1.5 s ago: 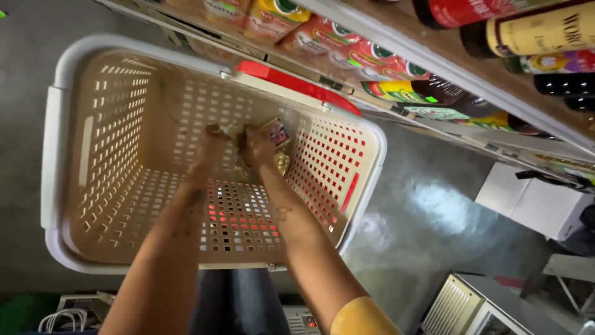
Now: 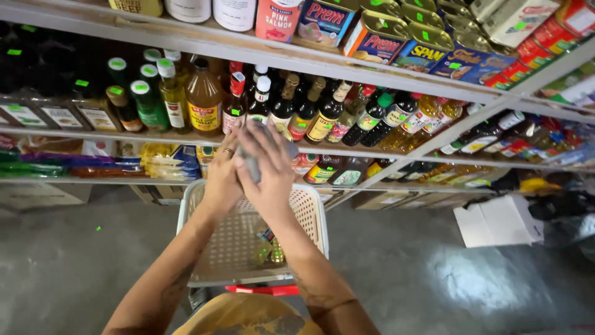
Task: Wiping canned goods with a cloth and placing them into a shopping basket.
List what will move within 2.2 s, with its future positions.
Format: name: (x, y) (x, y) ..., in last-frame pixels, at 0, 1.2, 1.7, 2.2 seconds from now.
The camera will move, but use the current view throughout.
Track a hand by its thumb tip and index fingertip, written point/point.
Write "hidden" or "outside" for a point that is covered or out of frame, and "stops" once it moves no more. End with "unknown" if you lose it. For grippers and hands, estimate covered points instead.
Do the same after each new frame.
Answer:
blue Prem luncheon meat can: hidden (345, 177) (316, 209) (281, 210)
gray cloth: (253, 158) (380, 191) (352, 215) (307, 216)
left hand: (262, 165)/(256, 141) (353, 178)/(313, 152) (292, 178)/(289, 168) (255, 177)/(281, 181)
right hand: (244, 151)/(249, 130) (361, 193)/(387, 166) (348, 212)/(339, 187) (300, 220)/(307, 183)

